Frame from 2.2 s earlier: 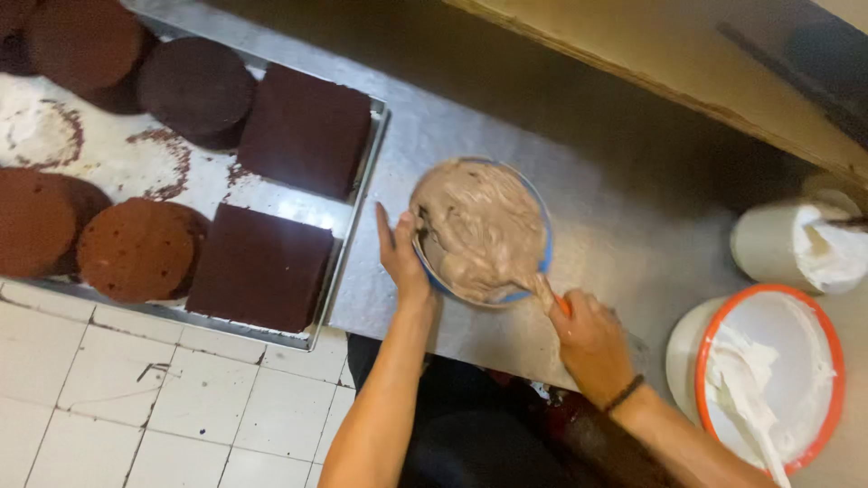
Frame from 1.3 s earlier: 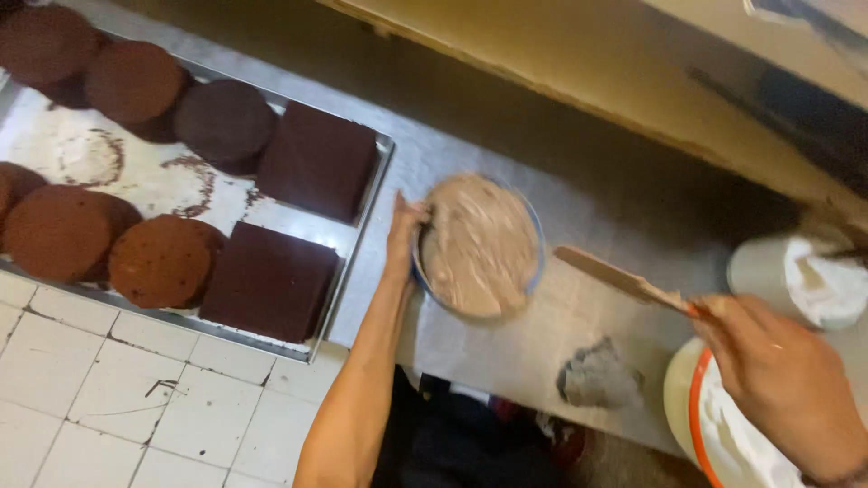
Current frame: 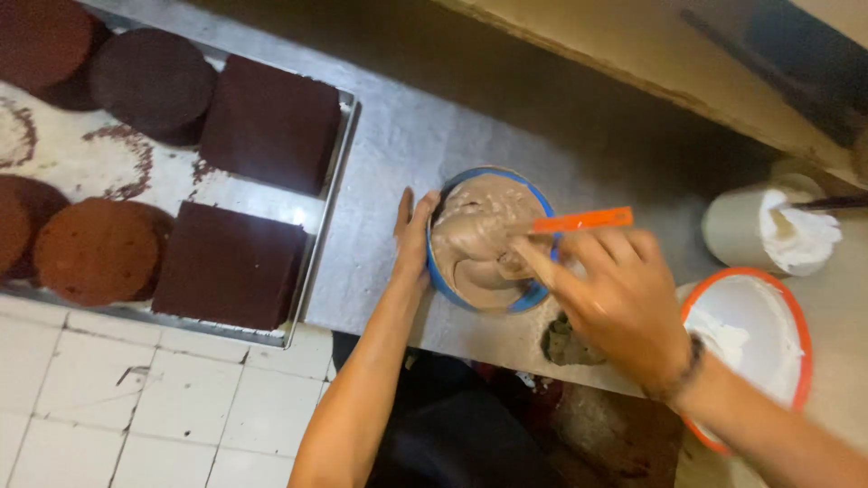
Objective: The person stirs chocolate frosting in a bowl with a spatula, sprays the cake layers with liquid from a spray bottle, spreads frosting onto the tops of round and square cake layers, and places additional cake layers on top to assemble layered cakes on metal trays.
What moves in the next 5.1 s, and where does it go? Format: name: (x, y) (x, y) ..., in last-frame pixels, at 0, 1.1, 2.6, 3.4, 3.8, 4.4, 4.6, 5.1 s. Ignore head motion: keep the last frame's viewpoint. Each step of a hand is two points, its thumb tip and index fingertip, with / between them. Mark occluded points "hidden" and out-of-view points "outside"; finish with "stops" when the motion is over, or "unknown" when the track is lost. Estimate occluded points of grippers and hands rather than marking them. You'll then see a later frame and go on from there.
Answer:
blue bowl of chocolate frosting: (491, 240) (453, 189) stops
grey cloth: (570, 343) (570, 343) (570, 343) (570, 343) (570, 343) (570, 343) (570, 343) (467, 297)
left hand: (432, 195)/(412, 190) (477, 182)/(508, 156) (356, 240)/(352, 223) (417, 294)/(401, 228) (382, 290)/(387, 242) (401, 288)/(410, 230) (399, 305)/(379, 241) (462, 278)/(466, 268)
right hand: (554, 283)/(525, 256) (511, 352)/(504, 332) (461, 245)/(457, 231) (499, 263)/(494, 229) (511, 312)/(488, 276) (512, 312)/(513, 273) (564, 321)/(588, 282) (494, 315)/(471, 293)

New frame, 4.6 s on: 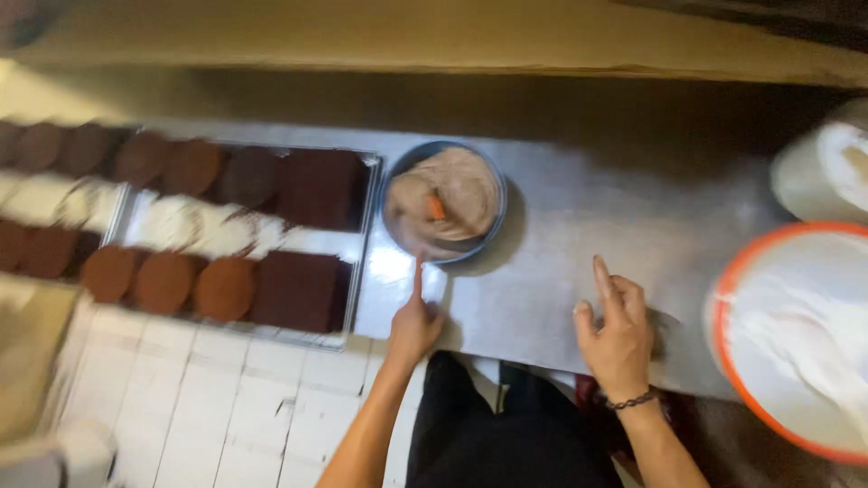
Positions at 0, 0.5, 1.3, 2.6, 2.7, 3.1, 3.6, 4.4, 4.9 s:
grey cloth: (654, 335) (505, 300) (435, 291) (587, 303) (597, 305) stops
long knife with dark handle: (697, 8) (697, 8) (697, 8) (697, 8) (697, 8) (727, 89) (653, 210) (516, 370) hidden
left hand: (440, 312)/(415, 259) (495, 282)/(503, 274) (427, 282)/(455, 278) unknown
right hand: (583, 305)/(595, 262) (520, 309)/(498, 293) (431, 399)/(465, 336) (622, 289)/(639, 270) (624, 275)/(642, 253) (692, 94)/(693, 97) (712, 243)/(751, 207) (562, 235)/(558, 213) unknown

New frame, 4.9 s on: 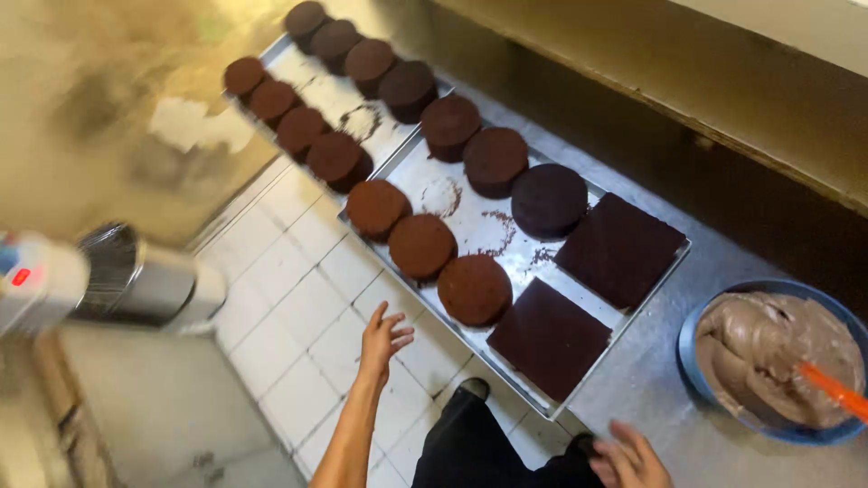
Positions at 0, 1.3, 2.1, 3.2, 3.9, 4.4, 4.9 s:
square chocolate cake layer: (548, 339) (548, 339) (551, 363) (651, 281) stops
round brown cake layer: (473, 289) (473, 289) (473, 289) (472, 299) (557, 202) stops
left hand: (394, 320)/(386, 304) (518, 288)/(525, 282) (544, 329)/(540, 268) (463, 278)/(489, 248) (493, 179)/(503, 157) (375, 200)/(390, 176) (377, 192)/(404, 180)

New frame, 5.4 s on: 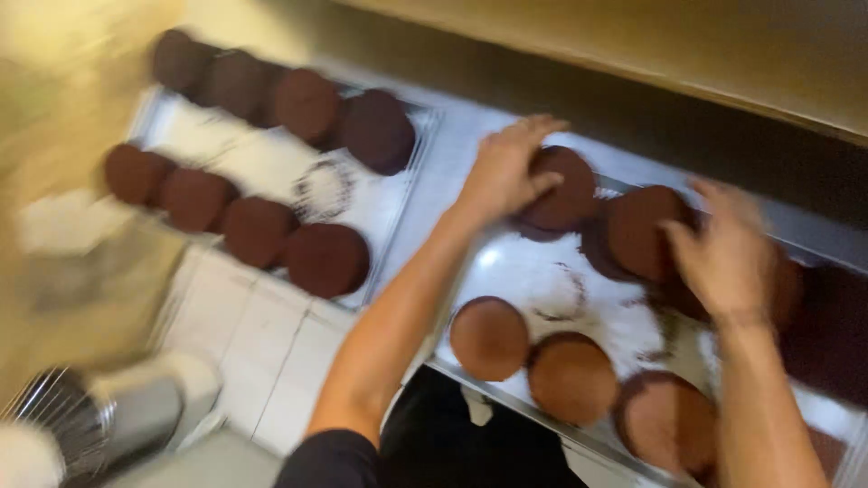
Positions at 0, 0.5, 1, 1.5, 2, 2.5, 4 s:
metal tray of round cakes: (271, 176) (271, 176) (296, 173) (339, 205) (322, 196) stops
round dark chocolate cake layer: (325, 259) (325, 259) (325, 259) (325, 259) (364, 302) (386, 301) (434, 162)
round dark chocolate cake layer: (255, 229) (255, 229) (255, 229) (255, 229) (304, 271) (317, 272) (357, 134)
round dark chocolate cake layer: (194, 199) (194, 199) (194, 199) (194, 199) (194, 199) (194, 199) (204, 218)
round dark chocolate cake layer: (133, 174) (133, 174) (133, 174) (133, 174) (133, 174) (133, 174) (84, 168)
left hand: (547, 183)/(550, 130) (258, 279)/(254, 265) (310, 287)/(290, 270) (334, 315)/(320, 298) (286, 263)/(296, 231) (314, 270)/(332, 243) (157, 208)/(181, 186)
right hand: (665, 232)/(692, 195) (466, 433)/(461, 423) (467, 452)/(475, 435) (477, 454)/(487, 435) (408, 310)/(434, 290) (401, 304)/(433, 278) (240, 234)/(266, 212)

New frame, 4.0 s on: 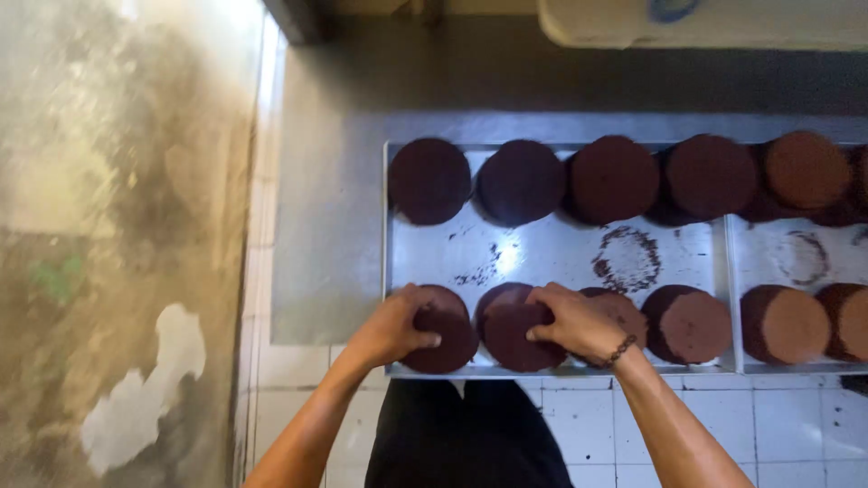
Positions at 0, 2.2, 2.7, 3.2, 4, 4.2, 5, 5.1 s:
round dark chocolate cake layer: (521, 328) hidden hidden (513, 159) stops
round dark chocolate cake layer: (437, 329) hidden hidden (419, 158) stops
left hand: (437, 342)/(438, 306) outside outside outside (416, 470)/(453, 473) (405, 471)/(435, 477) (312, 455)/(339, 474) (309, 455)/(336, 475)
right hand: (531, 328)/(535, 295) outside unknown

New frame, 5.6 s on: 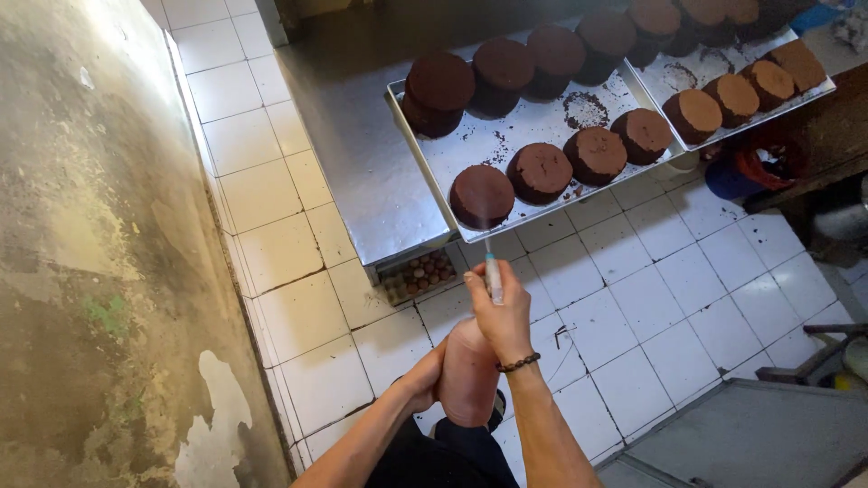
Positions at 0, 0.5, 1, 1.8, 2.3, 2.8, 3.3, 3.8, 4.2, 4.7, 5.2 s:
pink spray bottle: (471, 365) (491, 365) (520, 356) (535, 345) (538, 348) (575, 336) (615, 323) (663, 325) (665, 294) (671, 266) (701, 267)
left hand: (453, 331)/(476, 340) (468, 317)/(490, 331) (493, 307)/(512, 325) (518, 306)/(534, 328) (521, 303)/(536, 324) (561, 295)/(567, 320) (589, 289)/(594, 307) (631, 291)/(639, 310) (638, 262)/(649, 285) (649, 234)/(658, 265) (672, 238)/(686, 276)
right hand: (467, 274)/(476, 275) (503, 278)/(511, 276) (542, 266)/(546, 266) (559, 255)/(564, 255) (572, 257)/(577, 258) (624, 249)/(628, 250) (650, 236)/(651, 233) (696, 237)/(697, 235) (703, 208)/(702, 210) (712, 184)/(709, 186) (722, 181)/(718, 182)

